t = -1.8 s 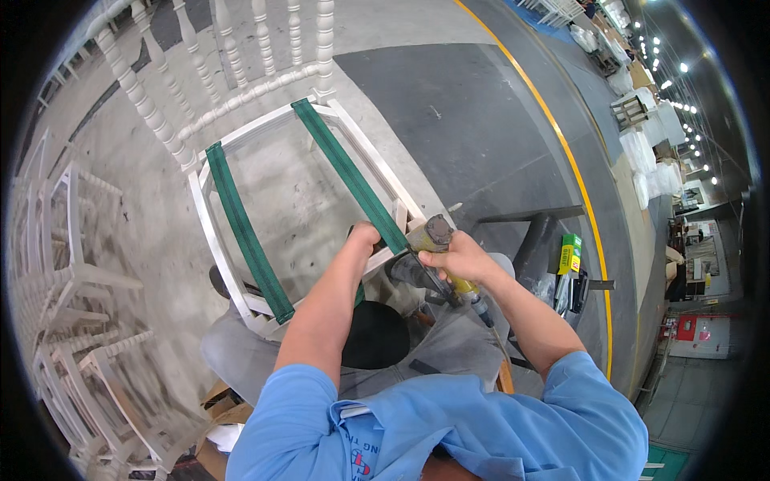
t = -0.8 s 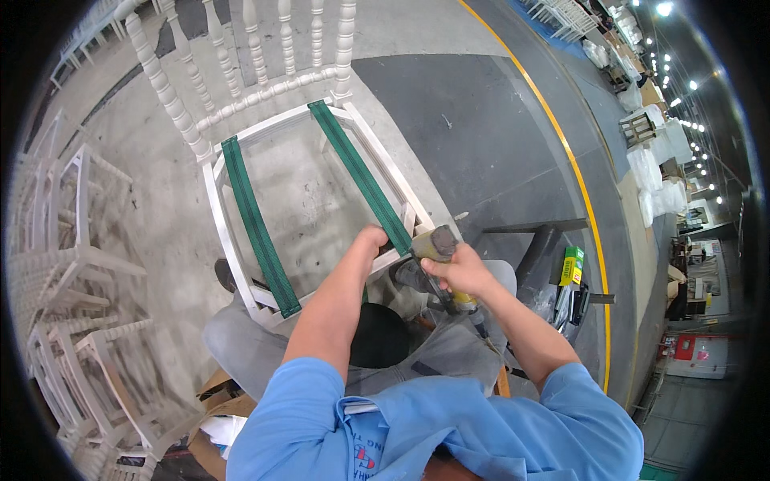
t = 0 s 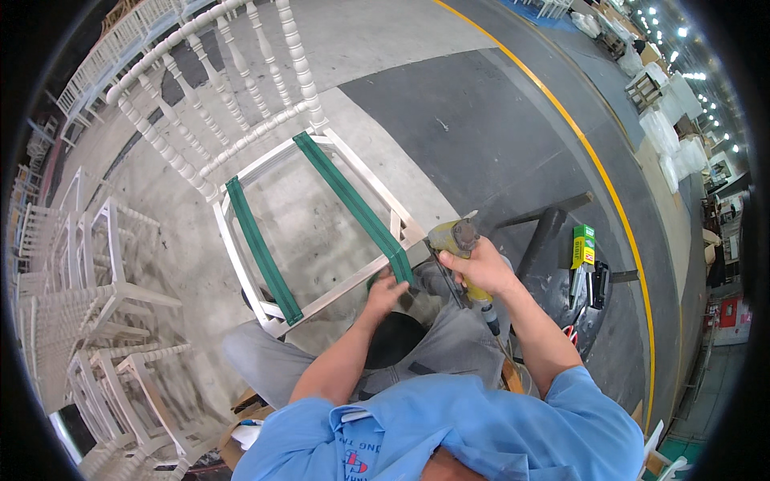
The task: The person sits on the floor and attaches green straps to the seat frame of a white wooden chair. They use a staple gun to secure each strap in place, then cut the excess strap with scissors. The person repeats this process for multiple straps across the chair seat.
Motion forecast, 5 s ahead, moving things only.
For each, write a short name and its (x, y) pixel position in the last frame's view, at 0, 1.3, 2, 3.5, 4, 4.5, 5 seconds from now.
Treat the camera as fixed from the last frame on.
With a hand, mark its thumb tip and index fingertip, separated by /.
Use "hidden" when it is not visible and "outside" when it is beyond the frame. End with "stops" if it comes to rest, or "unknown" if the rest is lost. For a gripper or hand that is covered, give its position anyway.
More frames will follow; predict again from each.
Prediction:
yellow pneumatic staple gun: (462, 257) (425, 260) (554, 316) hidden (552, 315) stops
red and white handled scissors: (570, 332) hidden hidden (430, 247) (544, 263) (581, 338) (576, 345)
green webbing strap: (354, 202) (349, 187) (353, 193) (354, 196) (362, 199) stops
green webbing strap: hidden hidden hidden hidden (354, 294) (372, 298) (388, 293)
left hand: (415, 284)/(412, 276) (378, 231)/(391, 231) (394, 249)/(388, 248) (373, 247)/(376, 247) (330, 269)/(322, 258) (360, 280)/(349, 277) (378, 280)/(380, 269)
right hand: (445, 256)/(447, 253) (402, 263)/(409, 260) (562, 293)/(554, 302) (428, 256)/(418, 241) (516, 269)/(531, 251) (572, 327)/(581, 321) (413, 304)/(410, 260)

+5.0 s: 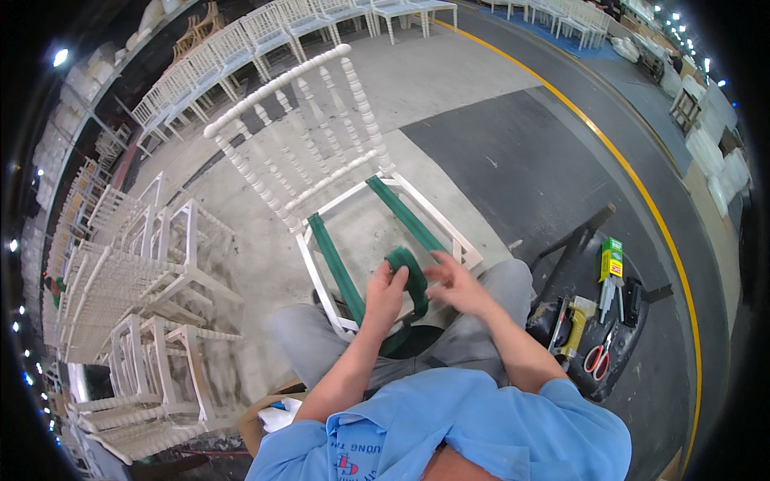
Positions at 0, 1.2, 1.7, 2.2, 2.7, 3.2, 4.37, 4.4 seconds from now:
green webbing strap: (411, 279) (399, 284) (392, 289) (384, 264) (386, 247) (386, 249) (387, 255) (389, 256)
left hand: (403, 266)/(407, 259) (380, 276)/(385, 275) (380, 278)/(376, 276) (363, 239)/(360, 237) (351, 217)/(342, 206) (358, 214)/(343, 199) stops
right hand: (433, 291)/(434, 255) (396, 274)/(394, 265) (390, 269)/(386, 263) (370, 229)/(367, 227) (350, 195)/(350, 196) (345, 195)/(347, 194) (576, 338)/(585, 328) (582, 335)/(591, 323)

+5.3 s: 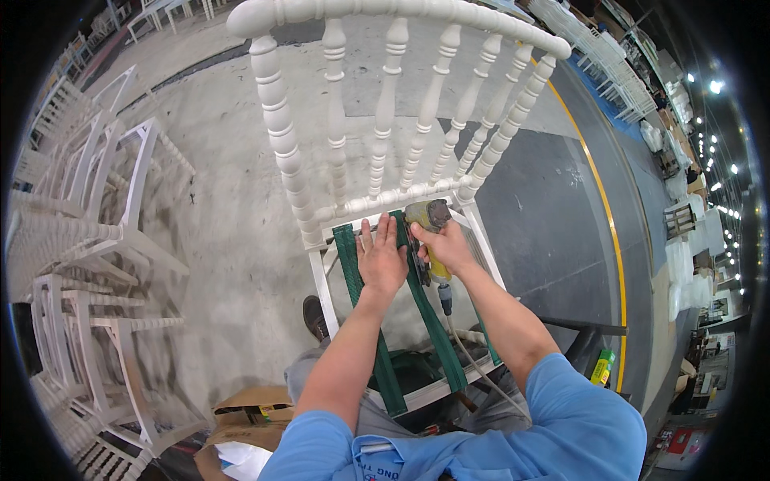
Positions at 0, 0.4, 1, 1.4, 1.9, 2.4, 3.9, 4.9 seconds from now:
yellow pneumatic staple gun: (433, 238) (430, 237) (425, 236) (419, 237) (422, 236) (580, 310) (568, 404) (568, 404)
green webbing strap: (427, 313) (427, 312) (424, 308) (426, 306) (423, 305) (418, 296) (428, 303) (395, 287)
left hand: (402, 247)/(391, 216) (401, 246)/(391, 216) (398, 247)/(390, 247) (398, 247)/(391, 248) (397, 247)/(389, 247) (400, 238)/(411, 241) (446, 368)/(454, 370) (444, 367)/(414, 363)
right hand: (411, 224)/(412, 228) (406, 225)/(410, 225) (402, 226)/(408, 233) (396, 228)/(402, 234) (402, 225)/(408, 230) (576, 299)/(574, 300) (488, 363)/(483, 361) (435, 355)/(432, 352)

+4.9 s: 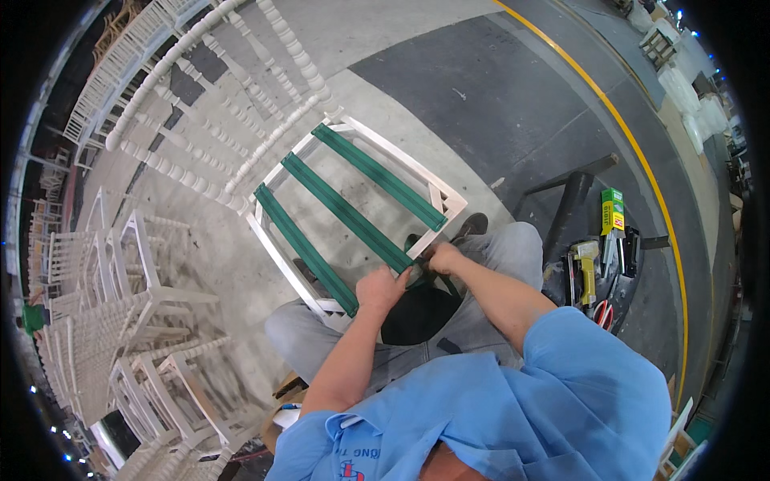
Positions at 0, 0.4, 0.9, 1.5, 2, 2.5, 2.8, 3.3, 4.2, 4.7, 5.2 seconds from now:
yellow pneumatic staple gun: (585, 271) (585, 271) (585, 271) (585, 271) (585, 271) (585, 271) (585, 271) (585, 271) (537, 254) (442, 258) (436, 258)
green webbing strap: (348, 213) (355, 207) (357, 206) (358, 218) (355, 225) (348, 221) (351, 220) (352, 206) (356, 203) (360, 197) (357, 196)
left hand: (417, 266)/(392, 273) (419, 265)/(395, 271) (422, 267)/(396, 274) (422, 277)/(403, 275) (404, 268)/(407, 266) (415, 266)/(418, 276) (408, 268)/(414, 272) (404, 254)/(410, 261) (409, 252)/(418, 257) stops
right hand: (423, 260)/(425, 259) (417, 242)/(407, 258) (412, 243)/(408, 248) (418, 258)/(415, 257) (413, 262)/(409, 265) (364, 218)/(360, 229) (368, 228)/(362, 242) (461, 254)/(465, 258) (521, 259)/(523, 243) (423, 267)/(430, 261) (418, 273)/(427, 261)

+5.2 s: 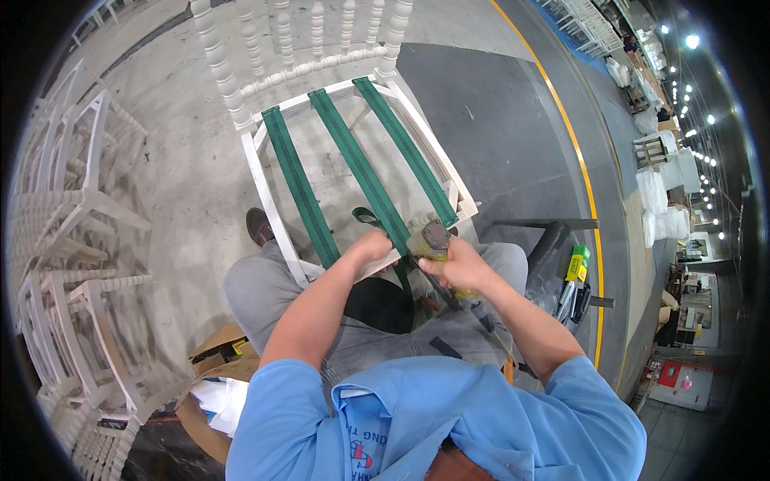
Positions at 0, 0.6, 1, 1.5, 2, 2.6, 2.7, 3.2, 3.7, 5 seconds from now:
yellow pneumatic staple gun: (440, 255) (504, 266) (496, 264) (475, 259) (449, 254) (435, 260) (440, 258) (571, 303) (552, 313) (552, 313)
red and white handled scissors: (548, 344) (548, 344) (548, 344) (548, 344) (548, 344) (548, 344) (548, 344) (548, 344) (548, 344) (438, 244)
green webbing strap: (360, 168) (367, 174) (343, 172) (362, 170) (359, 164) (358, 162) (358, 161) (372, 176) (366, 177) (373, 174)
left hand: (398, 245)/(403, 250) (383, 233)/(379, 234) (397, 258)/(375, 247) (393, 239)/(397, 244) (384, 220)/(394, 224) (383, 219)/(395, 223) (388, 218)/(399, 222) (402, 260)/(399, 250) (395, 256)/(392, 248) (386, 242)/(394, 245)
right hand: (422, 264)/(427, 256) (487, 262)/(488, 255) (482, 261)/(480, 256) (457, 254)/(455, 252) (426, 253)/(429, 248) (414, 263)/(419, 252) (426, 263)/(428, 252) (571, 283)/(563, 285) (541, 315)/(539, 320) (440, 251)/(429, 235)

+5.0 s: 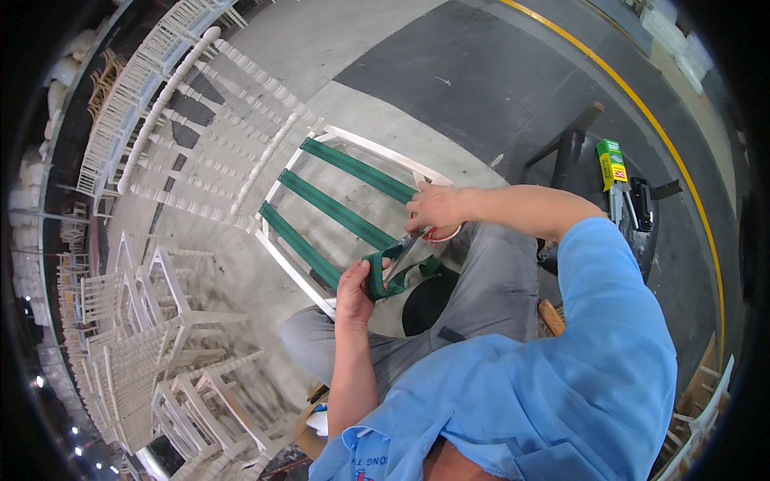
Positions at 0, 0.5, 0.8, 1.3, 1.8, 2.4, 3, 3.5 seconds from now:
red and white handled scissors: (423, 234) (508, 181) (637, 271) (621, 280) stops
green webbing strap: hidden (378, 264) (419, 256) (414, 260) (359, 276) (375, 282) (354, 269) (350, 233)
left hand: (366, 259)/(378, 257) (369, 259)/(370, 251) (406, 257)/(402, 256) (410, 260)/(409, 262) (307, 268)/(306, 270) (358, 280)/(357, 281) (333, 255)/(325, 251) (295, 212)/(285, 207)
right hand: (434, 238)/(415, 229) (500, 195)/(507, 171) (628, 263)/(643, 261) (489, 222)/(488, 200) (421, 306)/(413, 294) (368, 269)/(359, 260) (341, 244)/(333, 242) (298, 188)/(299, 188)

